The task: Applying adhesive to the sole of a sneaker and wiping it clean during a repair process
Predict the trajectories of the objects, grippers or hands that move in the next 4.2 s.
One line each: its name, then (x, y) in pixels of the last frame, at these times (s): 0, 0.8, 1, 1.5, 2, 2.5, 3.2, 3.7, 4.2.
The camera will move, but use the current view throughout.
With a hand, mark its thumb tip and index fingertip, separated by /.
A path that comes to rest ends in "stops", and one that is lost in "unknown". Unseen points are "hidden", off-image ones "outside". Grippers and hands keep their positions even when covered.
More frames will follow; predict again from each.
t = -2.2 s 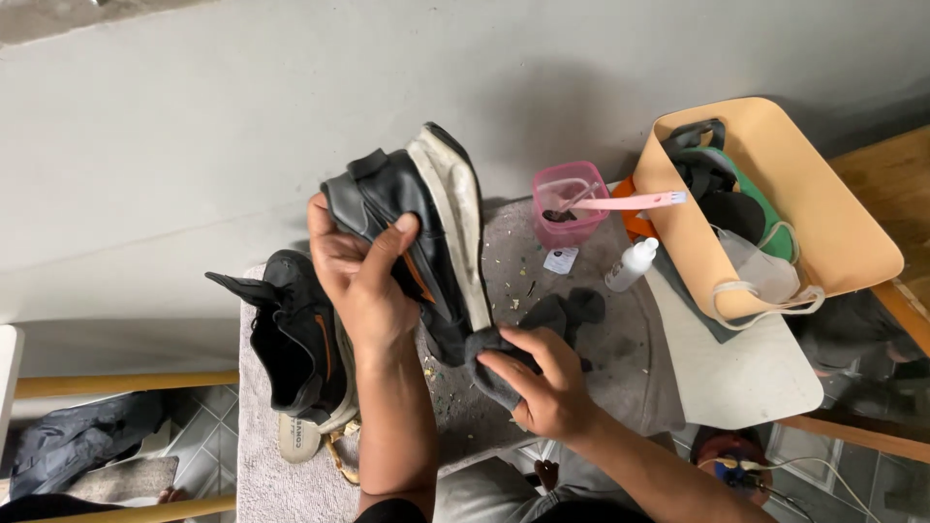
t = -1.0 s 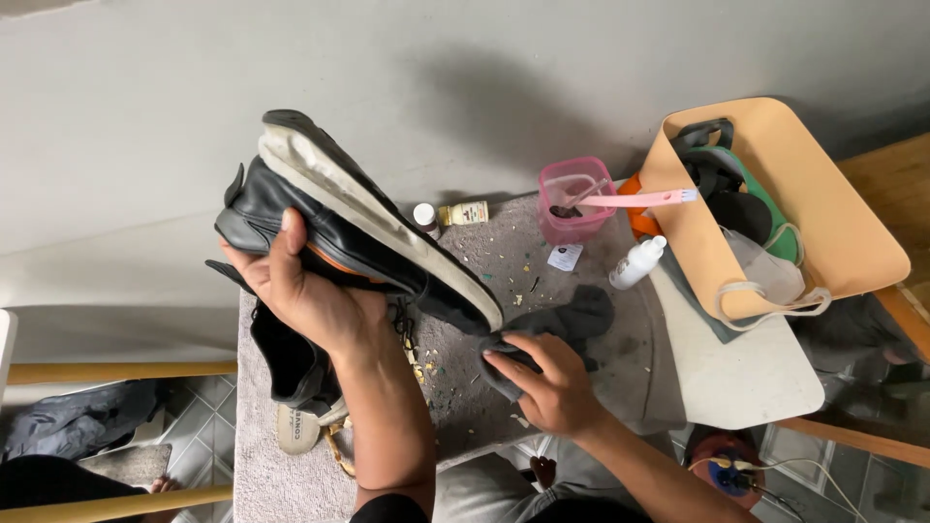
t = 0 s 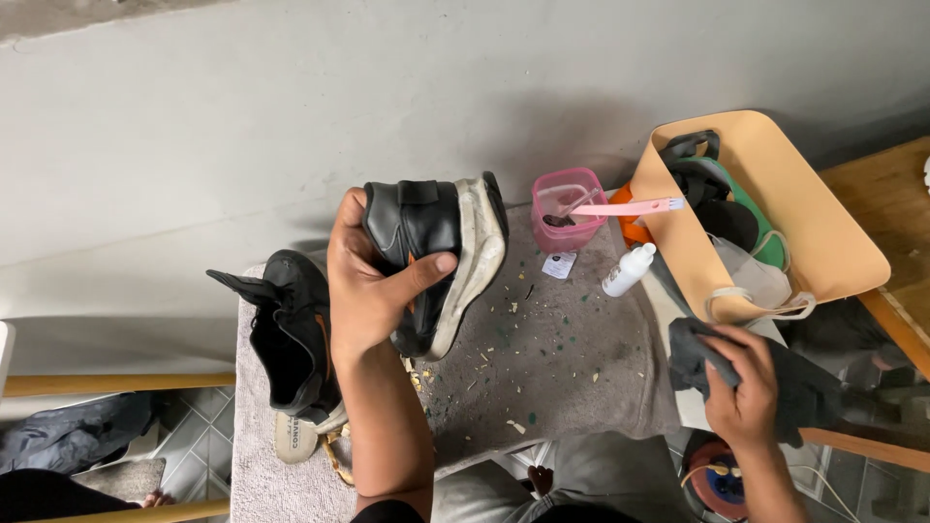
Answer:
black sneaker with white sole: (436, 259) (482, 285) (508, 273) (515, 288) (515, 284) (511, 283) (484, 281) (490, 301) (457, 282)
dark gray cloth: (756, 375) (648, 346) (644, 356) (637, 332) (641, 334) (621, 369) (721, 349) (703, 350) (703, 350)
clear toothbrush: (580, 203) (580, 203) (580, 203) (580, 203) (580, 203) (580, 203) (580, 203) (580, 203) (572, 185)
left hand: (452, 259)/(394, 217) (551, 278)/(518, 251) (553, 265)/(520, 245) (561, 302)/(531, 275) (558, 301)/(525, 272) (556, 300)/(530, 272) (482, 239)/(445, 264) (489, 298)/(444, 288) (447, 277)/(399, 280)
right hand: (712, 356)/(706, 336) (584, 326)/(565, 307) (562, 341)/(536, 329) (659, 298)/(660, 272) (667, 317)/(675, 289) (619, 385)/(572, 369) (744, 359)/(721, 342) (599, 221)/(607, 186) (577, 174)/(579, 165)

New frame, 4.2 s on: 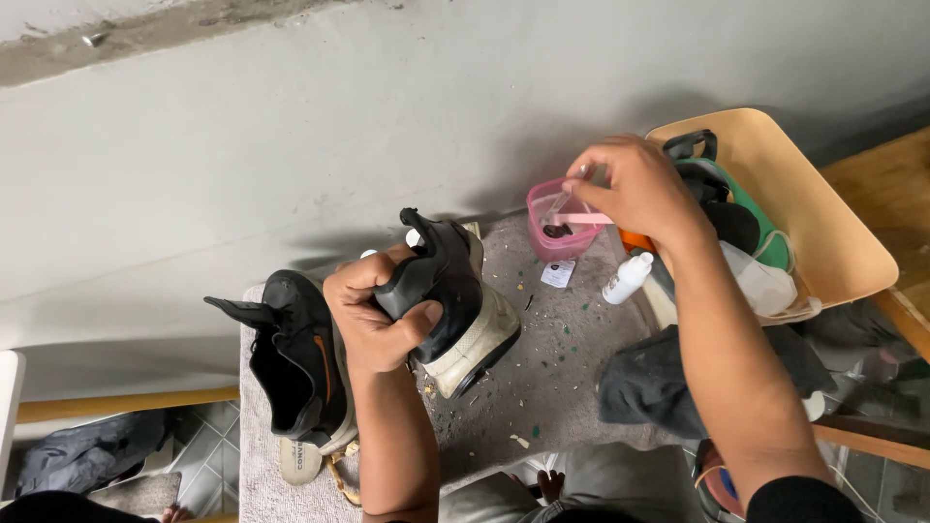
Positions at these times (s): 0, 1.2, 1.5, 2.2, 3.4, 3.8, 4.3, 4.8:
black sneaker with white sole: (450, 305) (485, 291) (468, 296) (470, 289) (465, 274) stops
clear toothbrush: (567, 196) (583, 183) (582, 180) (582, 171) (554, 251) (561, 242) (584, 213) (559, 253)
left hand: (440, 302)/(392, 306) (442, 316)/(408, 298) (452, 308)/(413, 303) (468, 269)/(437, 277) (495, 262)/(455, 271) (491, 267)/(451, 273) stops
right hand: (572, 185)/(573, 176) (585, 169)/(586, 169) (585, 165)/(581, 160) (595, 157)/(590, 157) (556, 240)/(567, 209) (563, 233)/(569, 202) (590, 194)/(604, 164) (559, 241)/(567, 210)

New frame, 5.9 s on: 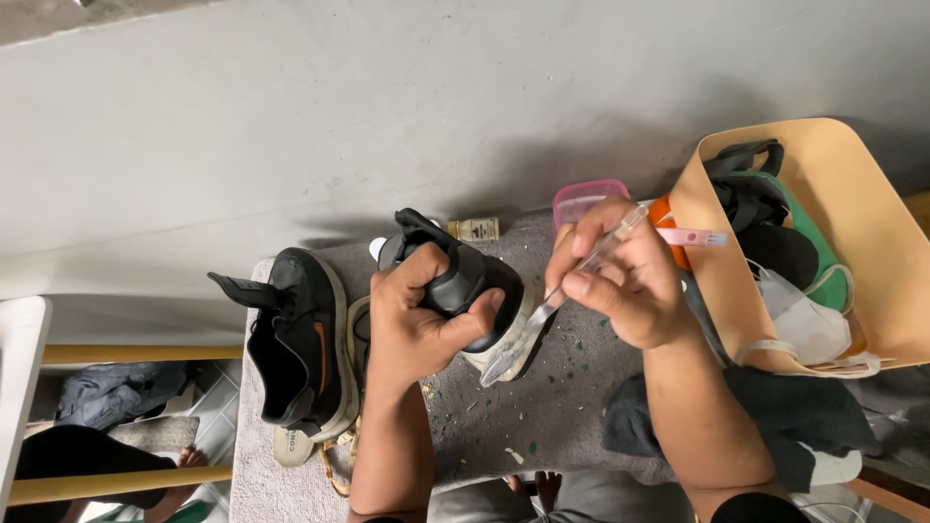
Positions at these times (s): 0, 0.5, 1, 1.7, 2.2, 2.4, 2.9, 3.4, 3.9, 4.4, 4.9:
black sneaker with white sole: (468, 293) (464, 289) (458, 287) (453, 307) (441, 322) (440, 327) (445, 321) (438, 327) stops
clear toothbrush: (567, 292) (626, 246) (623, 219) stops
small white spray bottle: (645, 305) (645, 305) (645, 305) (647, 309) (581, 385) (556, 394) (552, 400) (546, 399) (533, 404) (541, 395) (555, 402)
left hand: (495, 289)/(452, 293) (488, 284)/(444, 290) (467, 257)/(431, 269) (468, 286)/(442, 285) (495, 330)/(479, 303) (502, 347)/(489, 316) (506, 331)/(488, 303) (511, 296)/(490, 267) (517, 283)/(489, 275) stops
right hand: (565, 282)/(579, 248) (634, 231)/(660, 200) (637, 193)/(661, 147) (626, 300)/(684, 261) (568, 388)/(568, 333) (552, 398)/(535, 351) (548, 398)/(525, 350) (542, 394)/(530, 356) (528, 399)/(515, 367) (533, 388)/(526, 357) (546, 392)/(540, 363)

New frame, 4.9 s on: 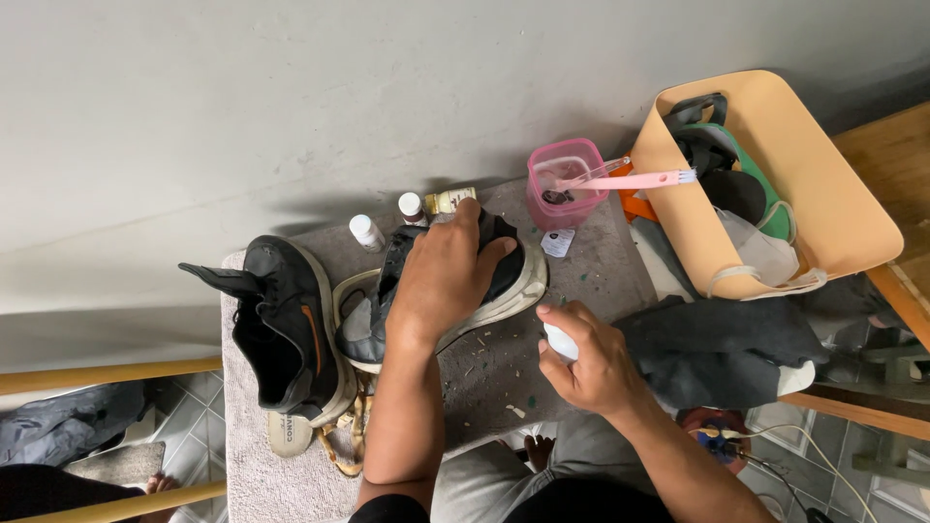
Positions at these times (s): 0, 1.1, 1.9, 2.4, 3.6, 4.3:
black sneaker with white sole: (442, 291) (439, 294) (475, 288) (520, 307) (473, 315) (462, 314)
small white spray bottle: (559, 340) (567, 330) (603, 320) (590, 367) (601, 329) (645, 250)
left hand: (506, 240)/(479, 230) (507, 249)/(480, 236) (508, 300)/(494, 272) (485, 372)/(488, 354) (427, 404)/(407, 402) (436, 369)/(421, 371)
right hand: (544, 339)/(538, 310) (548, 330)/(550, 298) (584, 327)/(594, 279) (572, 376)/(572, 321) (581, 326)/(585, 273) (619, 251)/(649, 219)

